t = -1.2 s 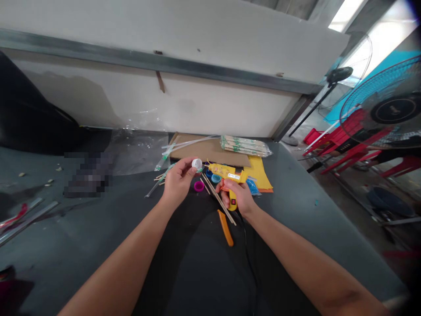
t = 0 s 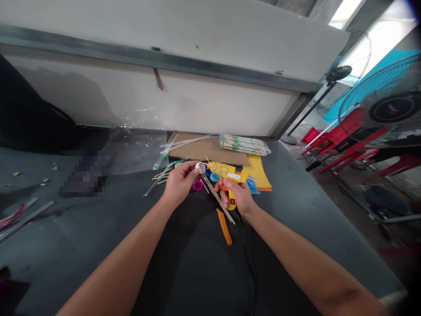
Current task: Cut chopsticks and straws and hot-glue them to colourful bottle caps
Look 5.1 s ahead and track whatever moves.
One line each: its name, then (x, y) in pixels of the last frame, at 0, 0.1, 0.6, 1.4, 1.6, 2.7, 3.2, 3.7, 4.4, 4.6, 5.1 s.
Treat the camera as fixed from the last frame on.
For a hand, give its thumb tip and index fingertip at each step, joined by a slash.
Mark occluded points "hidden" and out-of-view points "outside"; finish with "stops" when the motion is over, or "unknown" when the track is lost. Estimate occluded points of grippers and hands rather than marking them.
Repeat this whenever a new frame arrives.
yellow hot glue gun: (228, 175) (228, 175) (229, 174) (228, 174) (230, 173) (234, 173) (240, 169) (244, 194) (248, 179) (258, 175) (322, 169)
white bottle cap: (200, 168) (200, 168) (200, 167) (200, 166) (200, 166) (200, 167) (195, 187) (202, 202) stops
left hand: (200, 169)/(202, 164) (200, 169)/(202, 164) (201, 171)/(202, 163) (201, 171)/(201, 162) (201, 170)/(201, 162) (201, 170)/(201, 163) (195, 185)/(201, 185) (200, 195)/(205, 191) (196, 195)/(200, 193) (196, 195)/(200, 193) (192, 191)/(196, 189)
right hand: (224, 179)/(220, 188) (224, 180)/(219, 188) (224, 179)/(220, 188) (224, 179)/(220, 188) (225, 178)/(221, 186) (238, 173)/(232, 182) (241, 166)/(233, 170) (240, 195)/(229, 201) (245, 191)/(238, 186) (252, 188)/(245, 181) (321, 172)/(315, 173)

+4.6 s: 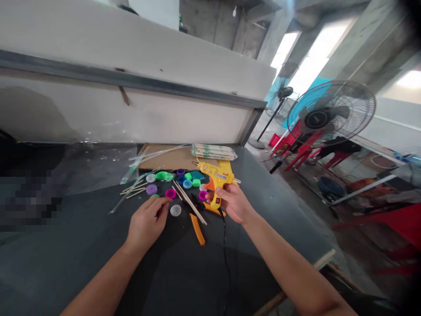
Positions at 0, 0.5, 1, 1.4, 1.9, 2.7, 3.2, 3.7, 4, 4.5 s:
yellow hot glue gun: (216, 178) (271, 168) (257, 183) (258, 182) (263, 186) stops
bunch of short cut chopstick pieces: (134, 187) (134, 187) (134, 187) (134, 187) (134, 187) (136, 187) (140, 188) (172, 185) stops
left hand: (167, 205)/(171, 202) (163, 201)/(168, 199) (157, 201)/(163, 194) (157, 203)/(163, 195) (145, 203)/(149, 197) (136, 191)/(134, 190) (133, 196)/(135, 198) (176, 189)/(176, 192) stops
right hand: (214, 190)/(210, 185) (272, 170)/(268, 172) (259, 183)/(265, 191) (258, 184)/(266, 186) (178, 198)/(177, 200) (188, 188)/(186, 191) (187, 187)/(185, 192) (174, 189)/(173, 191) (177, 188)/(180, 188) (176, 195)/(177, 196)

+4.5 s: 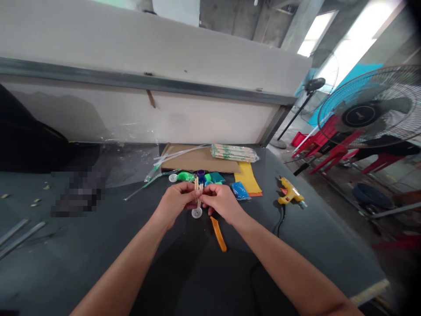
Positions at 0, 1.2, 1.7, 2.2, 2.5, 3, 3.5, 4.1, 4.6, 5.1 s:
bunch of short cut chopstick pieces: (198, 190) (204, 182) (211, 173) hidden hidden hidden hidden hidden hidden hidden
green bottle cap: (177, 200) (177, 200) (177, 200) (177, 200) (177, 200) (177, 200) (176, 200) (177, 191) hidden hidden
left hand: (203, 191)/(199, 193) (205, 187)/(205, 191) (182, 183)/(179, 176) (179, 185)/(179, 173) (178, 186)/(179, 174) (168, 185)/(171, 175) (175, 206)/(172, 198) (178, 192)/(181, 189) (210, 204)/(223, 198) (206, 193)/(216, 183)
right hand: (199, 197)/(200, 198) (199, 180)/(195, 184) (209, 177)/(207, 177) (242, 142)/(239, 143) (238, 141)/(237, 134) (207, 198)/(203, 195) (226, 203)/(225, 201) (227, 203)/(224, 202) (194, 236)/(195, 194) (192, 222)/(195, 181)

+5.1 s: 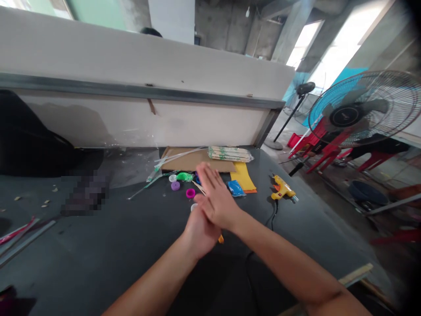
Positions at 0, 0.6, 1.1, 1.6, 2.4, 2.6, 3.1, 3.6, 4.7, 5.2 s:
green bottle cap: hidden hidden (209, 200) (192, 191) (170, 180) (179, 172) (177, 159) stops
clear plastic bag: (133, 162) (133, 162) (133, 162) (134, 164) (164, 165) (176, 159) (179, 156) (178, 157) (176, 161) (176, 161)
left hand: (203, 189)/(212, 180) (205, 188)/(217, 183) (202, 194)/(208, 194) (140, 184)/(140, 181) (176, 184)/(181, 181) (186, 181)/(190, 178) (180, 162)/(182, 160) (177, 161)/(181, 156) (190, 210)/(187, 199) (191, 197)/(191, 189)
right hand: (190, 211)/(193, 177) (196, 208)/(197, 173) (202, 206)/(199, 193) (211, 203)/(210, 185) (213, 204)/(210, 188) (216, 203)/(211, 187) (218, 201)/(214, 185) (220, 199)/(215, 185) (247, 192)/(249, 196) (236, 193)/(238, 194)

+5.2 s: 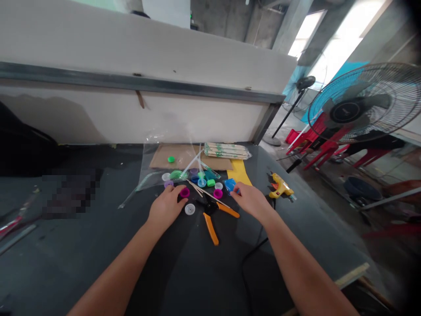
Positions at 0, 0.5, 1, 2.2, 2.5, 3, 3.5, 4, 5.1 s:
yellow hot glue gun: (280, 186) (280, 186) hidden (238, 192) (230, 198) stops
magenta bottle cap: (184, 192) (179, 194) (179, 193) (188, 194) (193, 194) stops
left hand: (185, 198)/(185, 189) (182, 197)/(182, 188) (182, 197)/(181, 187) (193, 199)/(189, 188) (192, 194)/(194, 189) stops
right hand: (232, 193)/(235, 194) (260, 188)/(262, 194) unknown

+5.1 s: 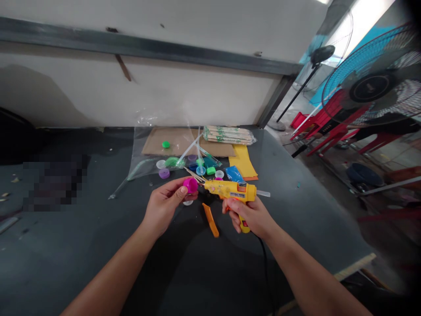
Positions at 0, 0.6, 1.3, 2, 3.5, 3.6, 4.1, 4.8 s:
magenta bottle cap: (191, 185) (193, 189) (195, 191) stops
left hand: (188, 188)/(192, 179) (190, 188)/(196, 184) (192, 189)/(197, 186) (194, 192)/(197, 184) stops

